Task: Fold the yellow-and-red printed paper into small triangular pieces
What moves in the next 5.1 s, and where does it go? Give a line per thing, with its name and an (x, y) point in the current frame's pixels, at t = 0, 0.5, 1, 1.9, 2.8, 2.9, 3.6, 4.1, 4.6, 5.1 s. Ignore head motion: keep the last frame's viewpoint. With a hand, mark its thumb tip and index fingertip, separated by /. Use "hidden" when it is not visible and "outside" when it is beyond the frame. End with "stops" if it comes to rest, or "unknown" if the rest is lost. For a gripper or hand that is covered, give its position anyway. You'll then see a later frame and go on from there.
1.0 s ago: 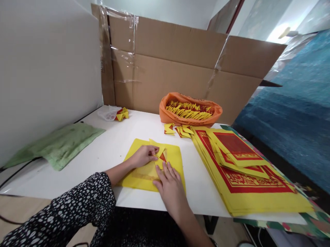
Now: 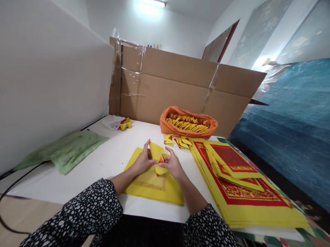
partly folded yellow-and-red paper: (159, 159) (158, 172) (158, 173) (159, 167) (159, 166) (159, 166) (155, 155) (154, 153) (154, 155) (152, 157)
left hand: (159, 161)/(153, 141) (154, 175)/(162, 170) (153, 180)/(162, 166) (159, 168)/(155, 168) (155, 169)/(160, 156) (156, 169)/(160, 156) (152, 150)/(155, 155) (156, 157)/(159, 160) (149, 156)/(155, 143) (151, 149)/(150, 154)
right hand: (158, 164)/(164, 148) (166, 178)/(158, 173) (163, 183)/(157, 182) (153, 193)/(152, 177) (167, 181)/(169, 165) (169, 174)/(171, 161) (159, 160)/(160, 167) (157, 158)/(159, 162) (154, 158)/(158, 149) (152, 163)/(155, 165)

